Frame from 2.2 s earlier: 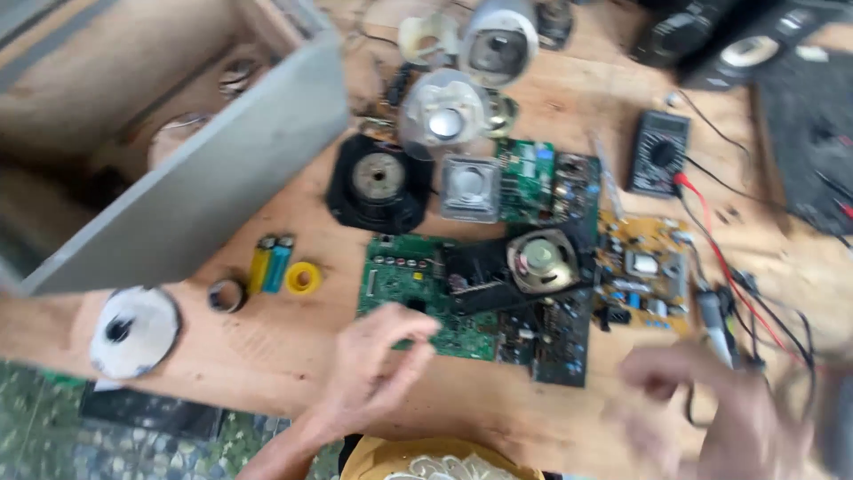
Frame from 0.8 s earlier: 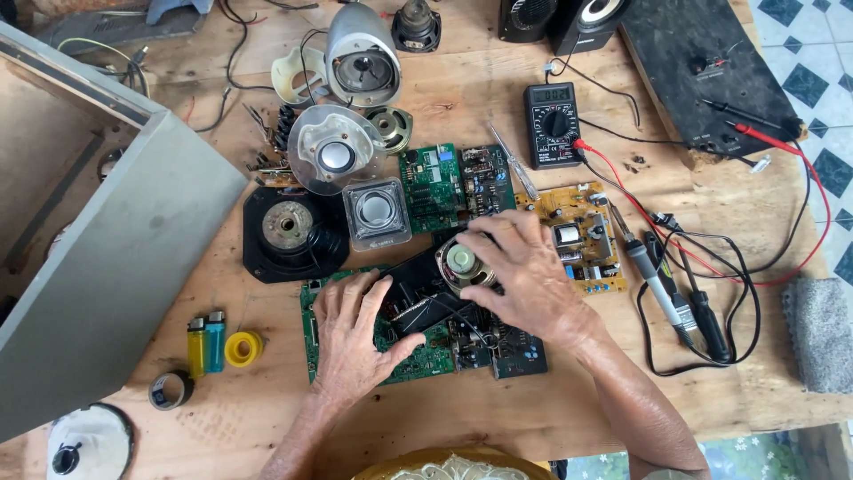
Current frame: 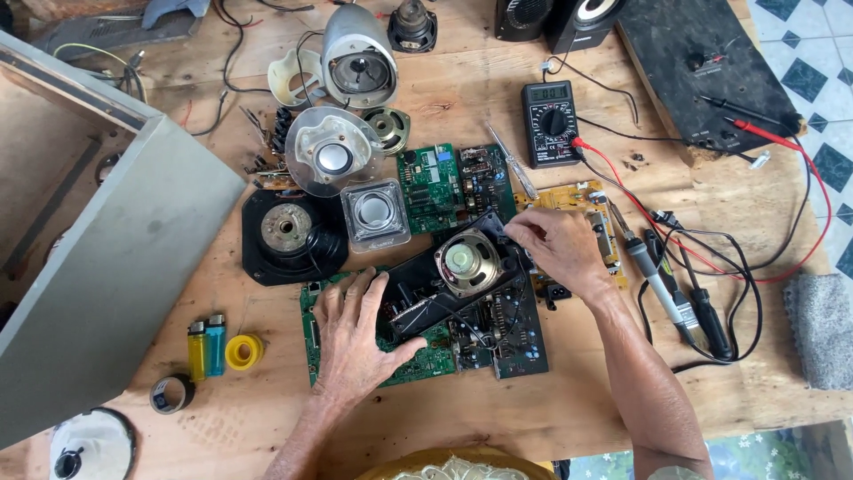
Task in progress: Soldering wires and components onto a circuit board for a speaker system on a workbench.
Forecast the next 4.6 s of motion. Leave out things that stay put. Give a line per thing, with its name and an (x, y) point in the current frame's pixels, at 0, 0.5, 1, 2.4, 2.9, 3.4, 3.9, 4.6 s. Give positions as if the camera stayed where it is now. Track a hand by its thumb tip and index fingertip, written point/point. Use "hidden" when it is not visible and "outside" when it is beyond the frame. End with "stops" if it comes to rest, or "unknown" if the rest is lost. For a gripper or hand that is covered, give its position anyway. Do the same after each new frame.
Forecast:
black speaker panel with driver and circuit board: (448, 275) (453, 259) (480, 223) (420, 133) (407, 123) (396, 132) (413, 131) (434, 155)
left hand: (426, 340)/(384, 279) (421, 324)/(375, 267) (431, 312)/(383, 260) (283, 151)/(361, 116) (258, 159)/(359, 126) (253, 175)/(366, 131) (273, 176)/(368, 133) (297, 187)/(383, 156)
right hand: (510, 228)/(510, 234) (536, 214)/(535, 228) (575, 169)/(564, 173) (557, 134)/(479, 156) (493, 194)/(476, 165) (452, 238)/(436, 244) (571, 213)/(582, 181) (554, 213)/(588, 198)

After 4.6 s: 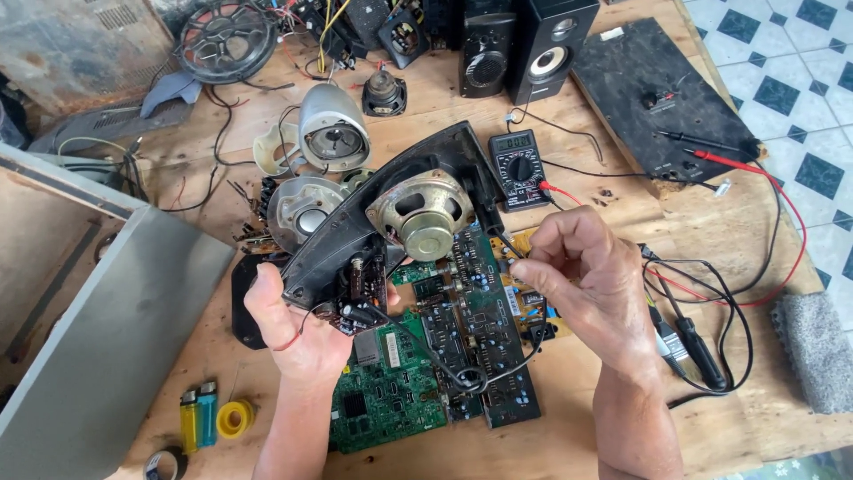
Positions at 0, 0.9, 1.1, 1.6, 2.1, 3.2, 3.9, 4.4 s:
black speaker panel with driver and circuit board: (396, 224) (390, 218) (406, 223) (419, 231) (433, 244) (429, 239) (408, 221) (376, 267)
grey soldering iron: (664, 336) (664, 336) (664, 336) (664, 336) (664, 336) (664, 336) (664, 336) (636, 307)
left hand: (266, 269)/(350, 228) (277, 243)/(348, 221) (297, 250)/(354, 225) (325, 263)/(345, 222) (341, 273)/(400, 220) (327, 234)/(391, 217) (310, 247)/(374, 213) (283, 303)/(349, 260)
right hand: (513, 267)/(542, 252) (524, 274)/(519, 227) (512, 258)/(503, 255) (490, 232)/(495, 218) (498, 223)/(512, 213) (530, 230)/(528, 201) (761, 282)/(763, 243) (645, 315)/(651, 308)

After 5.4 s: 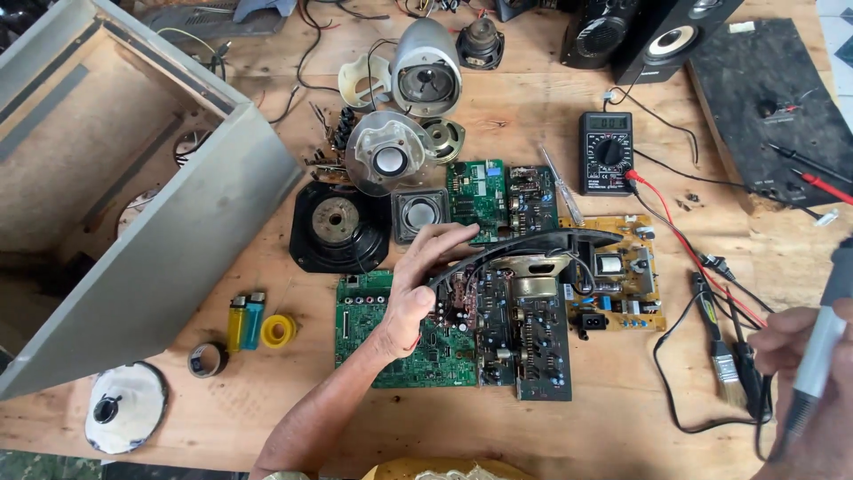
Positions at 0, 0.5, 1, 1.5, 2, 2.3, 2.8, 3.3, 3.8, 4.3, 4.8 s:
black speaker panel with driver and circuit board: (513, 267) (549, 253) (583, 223) (565, 207) (561, 195) (566, 190) (573, 195) (570, 193) (562, 189) (559, 192) (550, 187)
grey soldering iron: (820, 340) (819, 305) (817, 261) (674, 268) (690, 279) (678, 297) (683, 286) (689, 288) (689, 286) (687, 286) (706, 289)
left hand: (422, 291)/(474, 234) (470, 265)/(514, 226) (492, 222)/(541, 192) (482, 209)/(528, 179) (465, 216)/(516, 169) (469, 223)/(517, 171) (498, 247)/(529, 179) (497, 247)/(525, 177) (479, 228)/(513, 172) (476, 225)/(512, 172) (456, 213)/(500, 172)

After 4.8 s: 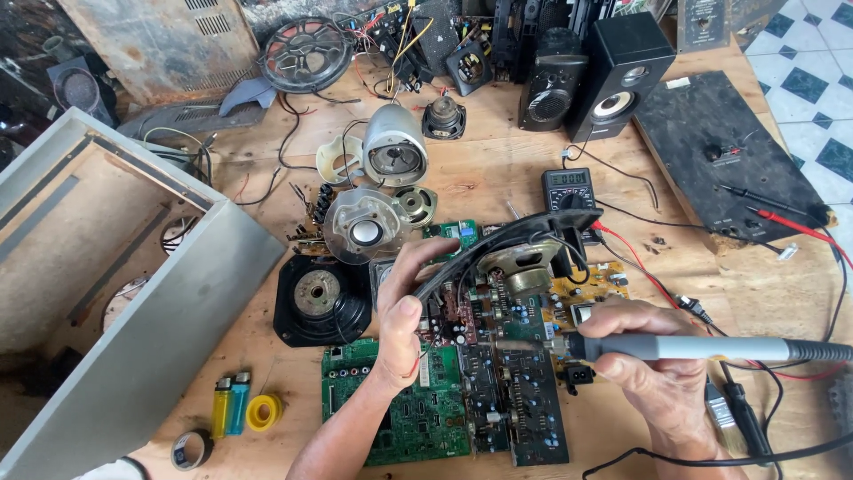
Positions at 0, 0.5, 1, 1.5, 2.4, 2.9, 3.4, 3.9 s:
black speaker panel with driver and circuit board: (500, 263) (498, 261) (502, 268) (505, 268) (459, 238) stops
grey soldering iron: (660, 348) (636, 340) (634, 346) (635, 344) (619, 385) (592, 384) (596, 375) (600, 351)
left hand: (411, 298)/(457, 248) (409, 307)/(454, 246) (400, 301)/(457, 251) (401, 301)/(458, 250) (398, 285)/(424, 228) (407, 288)/(414, 228) (411, 279)/(421, 231) (419, 280)/(423, 231)
right hand: (597, 362)/(588, 328) (568, 350)/(562, 326) (566, 356)/(560, 329) (566, 354)/(562, 328) (549, 392)/(551, 351) (525, 385)/(525, 348) (523, 376)/(529, 338) (533, 353)/(535, 327)

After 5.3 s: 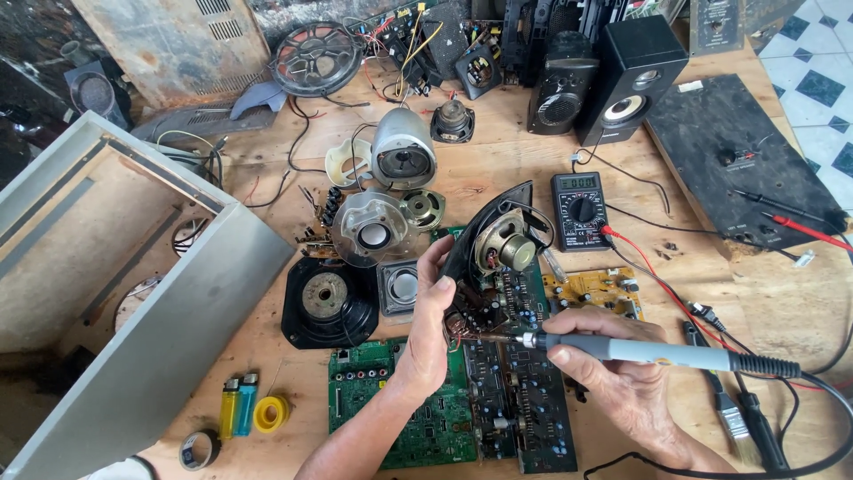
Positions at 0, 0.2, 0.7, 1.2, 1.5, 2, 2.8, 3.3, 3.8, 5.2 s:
black speaker panel with driver and circuit board: (486, 257) (489, 258) (486, 258) (482, 256) (482, 256) (478, 256) (481, 250) (488, 252) (509, 265) (521, 274)
grey soldering iron: (624, 349) (619, 348) (615, 362) (613, 364) (613, 363) (613, 362) (571, 414) (643, 375) (638, 359) (655, 376)
left hand: (448, 279)/(454, 240) (444, 276)/(455, 242) (440, 272)/(452, 242) (440, 273)/(448, 240) (441, 275)/(449, 241) (439, 273)/(449, 243) (407, 274)/(428, 226) (409, 283)/(423, 224) (420, 298)/(441, 229) (425, 316)/(445, 235)
right hand: (549, 348)/(549, 330) (547, 347)/(546, 328) (542, 356)/(542, 335) (538, 356)/(541, 336) (538, 353)/(539, 333) (539, 352)/(543, 332) (507, 398)/(510, 366) (567, 375)/(567, 344) (569, 356)/(569, 331) (581, 376)/(577, 349)

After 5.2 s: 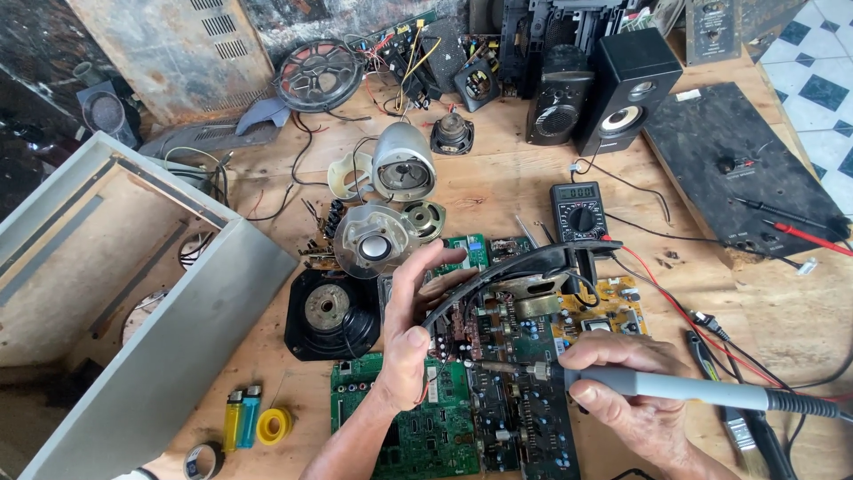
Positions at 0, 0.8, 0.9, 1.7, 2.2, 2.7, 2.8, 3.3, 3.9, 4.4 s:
black speaker panel with driver and circuit board: (513, 285) (502, 286) (501, 286) (504, 289) (523, 305) (523, 306) (523, 304) (515, 300) (510, 290) (507, 288)
grey soldering iron: (650, 385) (640, 387) (639, 388) (628, 393) (656, 399) (644, 398) (647, 399) (634, 399) (630, 395) (626, 377)
left hand: (418, 328)/(440, 247) (397, 325)/(426, 244) (397, 325)/(425, 244) (395, 324)/(429, 245) (409, 371)/(437, 269) (416, 376)/(440, 273) (416, 373)/(440, 271) (404, 333)/(436, 252) (404, 323)/(439, 249) (402, 319)/(438, 248)
right hand: (576, 386)/(573, 358) (571, 383)/(568, 358) (567, 382)/(563, 358) (552, 385)/(555, 360) (584, 389)/(579, 369) (569, 387)/(566, 365) (572, 388)/(569, 366) (560, 388)/(563, 362) (556, 387)/(556, 359) (554, 374)/(557, 349)

